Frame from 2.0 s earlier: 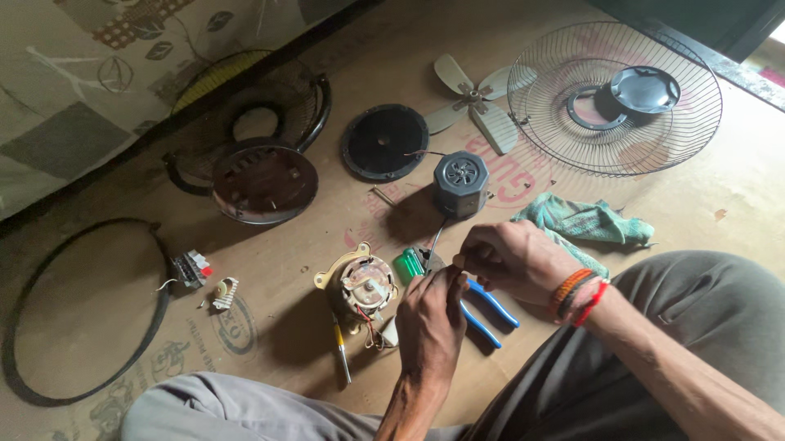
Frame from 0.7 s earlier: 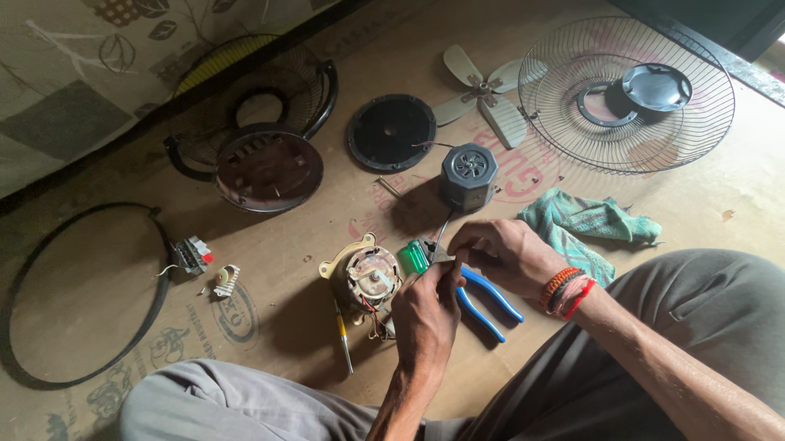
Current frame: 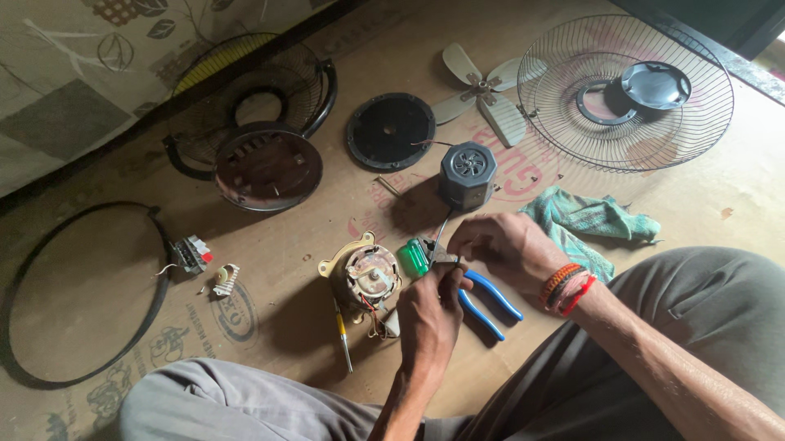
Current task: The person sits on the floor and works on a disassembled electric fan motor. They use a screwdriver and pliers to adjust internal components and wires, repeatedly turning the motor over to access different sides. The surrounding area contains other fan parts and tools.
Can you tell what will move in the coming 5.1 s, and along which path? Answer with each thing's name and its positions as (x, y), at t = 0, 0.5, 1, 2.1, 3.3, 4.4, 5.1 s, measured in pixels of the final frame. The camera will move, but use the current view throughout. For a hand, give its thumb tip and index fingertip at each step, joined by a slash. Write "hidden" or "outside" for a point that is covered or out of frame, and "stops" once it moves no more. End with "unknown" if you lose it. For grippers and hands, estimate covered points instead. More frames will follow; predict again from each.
long brass bolt: (459, 262) (442, 269) (413, 269) (401, 281) (418, 258) hidden hidden
left hand: (457, 272)/(459, 273) (448, 276)/(441, 274) (383, 285)/(340, 239) (397, 299)/(357, 246) stops
right hand: (476, 257)/(456, 245) (472, 244)/(470, 240) (436, 277)/(435, 274) (410, 287)/(414, 276) (440, 266)/(432, 257) (419, 293)/(413, 285) (415, 313)/(422, 304)

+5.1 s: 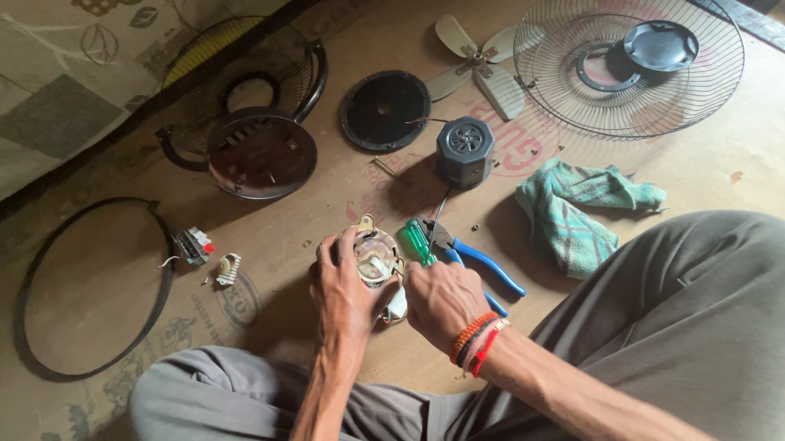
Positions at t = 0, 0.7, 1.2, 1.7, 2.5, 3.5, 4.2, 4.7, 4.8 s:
fan motor with wires and capacitor: (373, 260) (370, 263) (371, 264) (375, 262) (379, 262) (334, 271) (342, 272) (368, 272) (367, 272)
long brass bolt: hidden hidden hidden hidden hidden (407, 226) (370, 245) (388, 246) (392, 246)
left hand: (397, 282)/(353, 228) (397, 278)/(351, 231) (391, 281)/(351, 232) (404, 278)/(358, 231) (394, 275)/(363, 228) (318, 269)/(326, 262) (297, 275)/(346, 254) (359, 282)/(354, 257) (366, 283)/(352, 254)
right hand: (416, 296)/(422, 288) (403, 292)/(415, 290) (393, 297)/(411, 296) (404, 276)/(419, 295) (411, 287)/(418, 284) (425, 224)/(426, 219) (388, 241)/(392, 235) (408, 241)/(404, 232) (417, 237)/(414, 236)

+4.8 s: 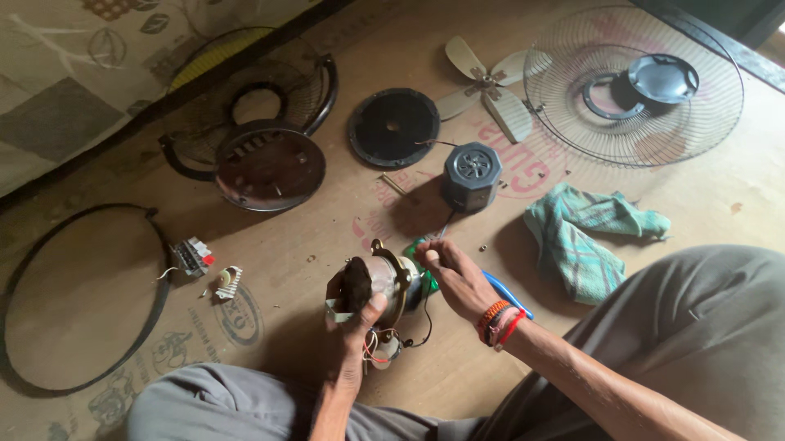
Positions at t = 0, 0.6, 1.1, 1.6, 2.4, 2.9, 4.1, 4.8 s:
fan motor with wires and capacitor: (377, 288) (370, 288) (359, 285) (352, 283) (368, 291) (370, 293) (381, 294) (369, 291)
left hand: (377, 300)/(360, 269) (351, 296)/(355, 270) (334, 292)/(351, 272) (324, 291)/(347, 271) (365, 300)/(353, 268) (391, 315)/(354, 269) (398, 311)/(346, 270) (388, 300)/(349, 277)
right hand: (425, 253)/(420, 252) (435, 246)/(436, 254) (429, 254)/(428, 252) (413, 261)/(414, 259) (419, 270)/(418, 270) (431, 276)/(425, 265) (434, 280)/(429, 273) (410, 261)/(406, 274)

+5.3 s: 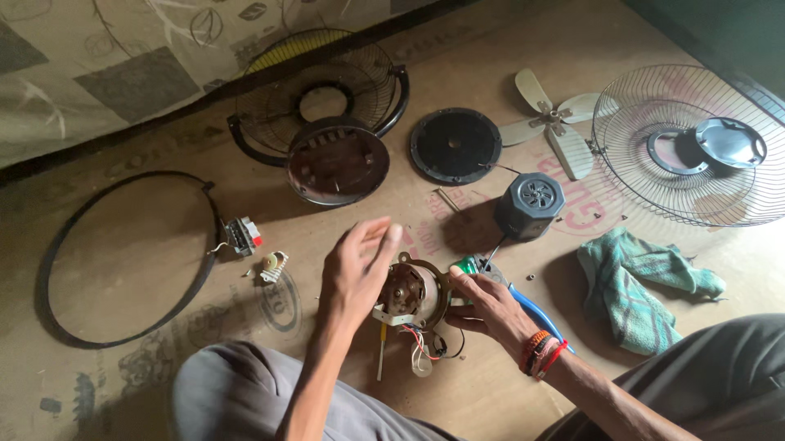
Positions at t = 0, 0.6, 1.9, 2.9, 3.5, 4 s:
long brass bolt: (448, 200) hidden (432, 246) (454, 257) (457, 245) (442, 208)
left hand: (394, 232)/(386, 222) (460, 199)/(458, 199) (431, 241)/(414, 214) (416, 239)/(414, 278) (425, 233)/(414, 267) (418, 214)/(410, 244)
right hand: (459, 272)/(447, 285) (458, 273)/(447, 284) (459, 268)/(447, 285) (480, 265)/(479, 247) (489, 242)/(484, 231) (465, 198)/(463, 187)

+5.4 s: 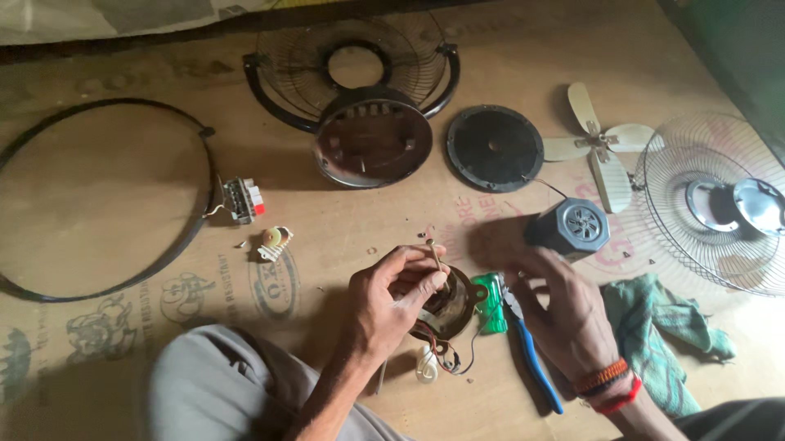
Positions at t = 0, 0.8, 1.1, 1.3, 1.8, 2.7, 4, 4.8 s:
long brass bolt: (435, 257) (433, 268) (432, 271) (435, 274) (428, 274) (428, 271) (430, 287) (423, 279)
left hand: (441, 274)/(438, 251) (446, 280)/(431, 255) (445, 282)/(429, 261) (444, 285)/(433, 264) (442, 283)/(428, 267) (443, 283)/(428, 264) (448, 291)/(432, 281) (427, 270)/(423, 264)
right hand: (506, 277)/(507, 254) (481, 311)/(477, 288) (481, 311)/(477, 290) (480, 311)/(478, 288) (483, 309)/(484, 281) (486, 309)/(492, 277) (481, 308)/(482, 289) (484, 299)/(482, 289)

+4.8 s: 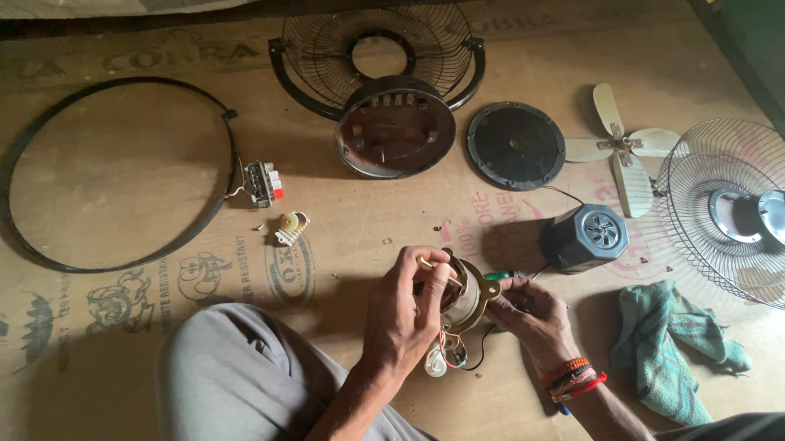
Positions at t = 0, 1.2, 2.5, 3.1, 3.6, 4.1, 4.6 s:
fan motor with wires and capacitor: (460, 295) (451, 290) (443, 287) (461, 296) stops
left hand: (444, 265)/(440, 258) (474, 309)/(446, 227) (436, 232)/(436, 229) (477, 266)/(477, 256) (476, 273)/(476, 263) (470, 271)/(472, 263) (473, 254)/(460, 249)
right hand: (497, 298)/(494, 288) (496, 294)/(491, 290) (485, 287)/(481, 294) stops

